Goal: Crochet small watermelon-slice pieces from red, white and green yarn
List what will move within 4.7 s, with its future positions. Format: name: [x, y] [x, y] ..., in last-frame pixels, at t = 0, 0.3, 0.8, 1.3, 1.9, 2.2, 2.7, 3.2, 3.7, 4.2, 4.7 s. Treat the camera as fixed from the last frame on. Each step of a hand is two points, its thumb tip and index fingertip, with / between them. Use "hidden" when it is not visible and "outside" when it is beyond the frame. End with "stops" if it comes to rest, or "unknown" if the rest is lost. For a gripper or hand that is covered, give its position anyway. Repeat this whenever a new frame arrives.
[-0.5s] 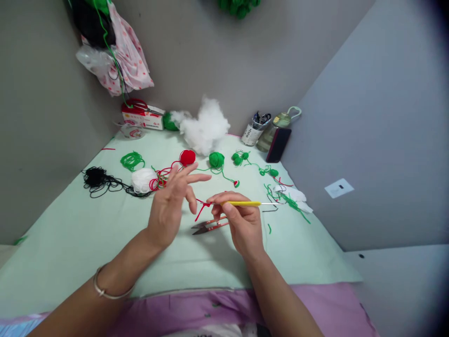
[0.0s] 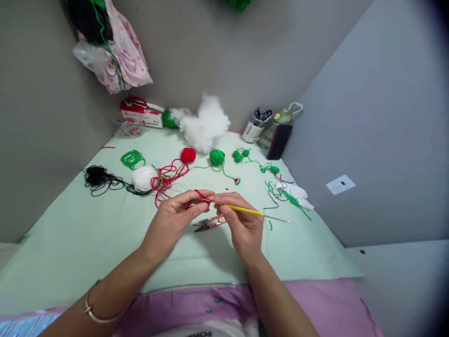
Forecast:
yellow-handled crochet hook: [246, 211] [245, 210] [237, 231] [257, 212] [240, 230] [252, 205] [220, 247] [247, 210] [258, 206] [248, 209] [245, 213]
left hand: [211, 203]/[213, 196] [210, 203]/[211, 194] [214, 206]/[213, 188] [213, 205]/[215, 193] [213, 207]/[209, 186] [214, 207]/[215, 192] [212, 205]/[213, 190] [216, 205]/[217, 192] [210, 201]/[211, 193] [215, 201]/[215, 192] [217, 203]/[214, 190]
right hand: [222, 206]/[215, 203] [221, 205]/[214, 202] [217, 213]/[208, 203] [230, 206]/[222, 202] [220, 212]/[209, 205] [231, 202]/[222, 203] [213, 220]/[199, 212] [223, 205]/[213, 202] [237, 201]/[228, 202] [223, 207]/[213, 203] [224, 207]/[215, 205]

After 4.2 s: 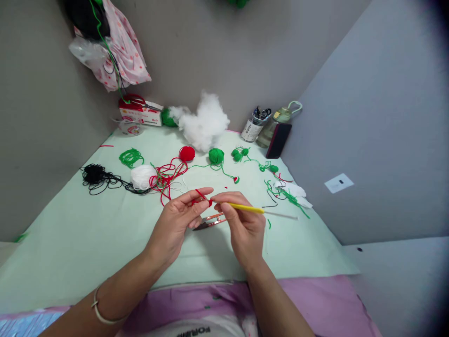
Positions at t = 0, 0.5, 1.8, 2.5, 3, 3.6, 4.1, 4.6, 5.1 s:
yellow-handled crochet hook: [247, 208] [244, 212] [248, 208] [257, 204] [261, 201] [256, 208] [248, 205] [250, 217] [246, 210]
right hand: [222, 205]/[211, 202] [223, 205]/[213, 203] [226, 202]/[216, 202] [236, 200]/[227, 202] [240, 197]/[229, 199] [229, 205]/[219, 203] [227, 200]/[218, 200] [226, 207]/[216, 201] [221, 205]/[211, 202]

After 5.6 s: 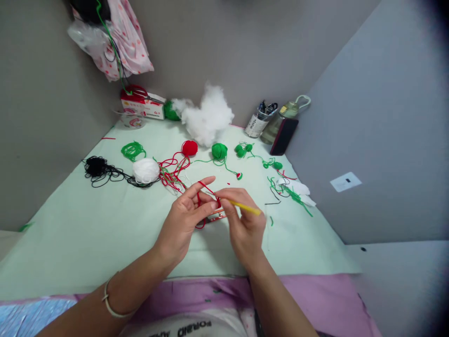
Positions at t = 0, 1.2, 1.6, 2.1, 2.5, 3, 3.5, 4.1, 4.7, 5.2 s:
yellow-handled crochet hook: [246, 208] [254, 205] [262, 197] [255, 208] [251, 199] [246, 198] [246, 203] [251, 199] [254, 197] [235, 236]
left hand: [220, 199]/[214, 177] [223, 202]/[223, 187] [217, 198]/[217, 188] [216, 199]/[218, 191] [224, 203]/[218, 185] [218, 197]/[217, 186] [221, 204]/[215, 184] [217, 199]/[213, 182] [214, 200]/[216, 185] [214, 198]/[217, 189]
right hand: [225, 199]/[218, 197] [227, 202]/[218, 199] [241, 196]/[232, 196] [233, 200]/[223, 197] [228, 196]/[221, 196] [219, 198]/[222, 195] [220, 196]/[221, 195] [228, 195]/[220, 194] [231, 197]/[222, 196] [218, 210]/[207, 204]

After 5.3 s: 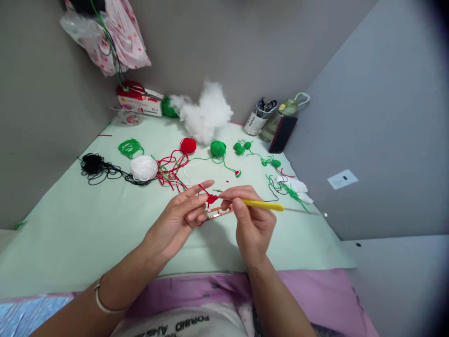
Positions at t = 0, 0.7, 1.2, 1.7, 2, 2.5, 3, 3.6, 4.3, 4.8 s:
yellow-handled crochet hook: [262, 204] [264, 197] [278, 190] [266, 197] [267, 197] [265, 197] [264, 197] [263, 200] [256, 203] [251, 210]
left hand: [213, 196]/[216, 185] [214, 196]/[216, 185] [209, 192]/[211, 181] [213, 194]/[215, 191] [213, 194]/[214, 191] [212, 195]/[214, 193] [214, 196]/[215, 195] [216, 196]/[215, 196] [218, 197]/[215, 196] [215, 198]/[219, 189]
right hand: [232, 200]/[220, 198] [238, 193]/[228, 195] [258, 186]/[248, 190] [241, 193]/[234, 195] [241, 193]/[233, 197] [240, 194]/[234, 196] [238, 193]/[233, 195] [235, 194]/[228, 198] [229, 196]/[223, 196] [227, 200]/[219, 195]

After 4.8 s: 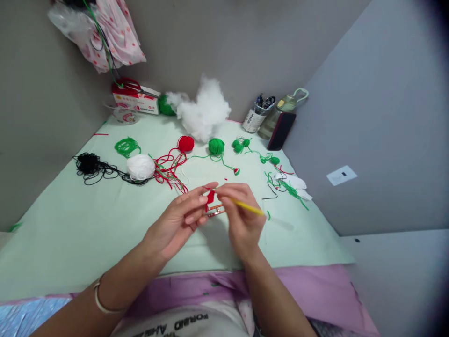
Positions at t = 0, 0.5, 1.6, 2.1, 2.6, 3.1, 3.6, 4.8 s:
yellow-handled crochet hook: [249, 208] [250, 200] [246, 212] [240, 217] [256, 196] [256, 198] [255, 204] [242, 190]
left hand: [212, 196]/[217, 188] [212, 196]/[213, 184] [212, 193]/[213, 181] [210, 196]/[204, 176] [208, 195]/[208, 179] [209, 195]/[210, 181] [208, 193]/[211, 184] [214, 200]/[215, 188]
right hand: [225, 198]/[216, 194] [226, 193]/[217, 191] [222, 200]/[214, 197] [216, 200]/[207, 195] [232, 195]/[219, 193] [230, 195]/[220, 195] [228, 197]/[220, 193] [235, 186]/[230, 186]

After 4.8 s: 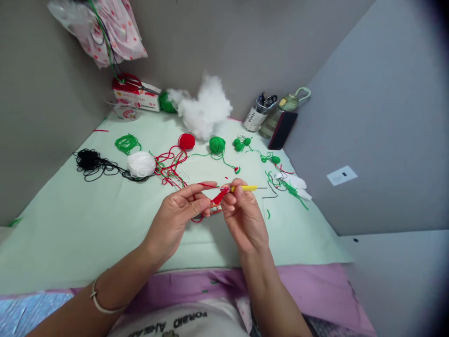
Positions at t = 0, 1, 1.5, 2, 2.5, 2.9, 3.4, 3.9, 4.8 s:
yellow-handled crochet hook: [243, 188] [236, 193] [239, 196] [240, 198] [240, 194] [243, 197] [244, 188] [219, 240] [258, 196]
small red crochet piece: [219, 198] [209, 200] [210, 200] [208, 193] [207, 195] [206, 194] [206, 196] [203, 198] [204, 192]
left hand: [215, 197]/[216, 186] [207, 197]/[207, 175] [203, 193]/[206, 178] [213, 196]/[210, 176] [209, 195]/[207, 174] [210, 193]/[203, 169] [208, 194]/[205, 173] [209, 195]/[203, 173] [207, 192]/[209, 179]
right hand: [237, 184]/[231, 184] [209, 199]/[214, 195] [211, 196]/[216, 194] [211, 192]/[215, 192] [219, 190]/[214, 188] [219, 192]/[215, 188] [230, 183]/[222, 189] [208, 211]/[192, 202] [231, 192]/[220, 191]

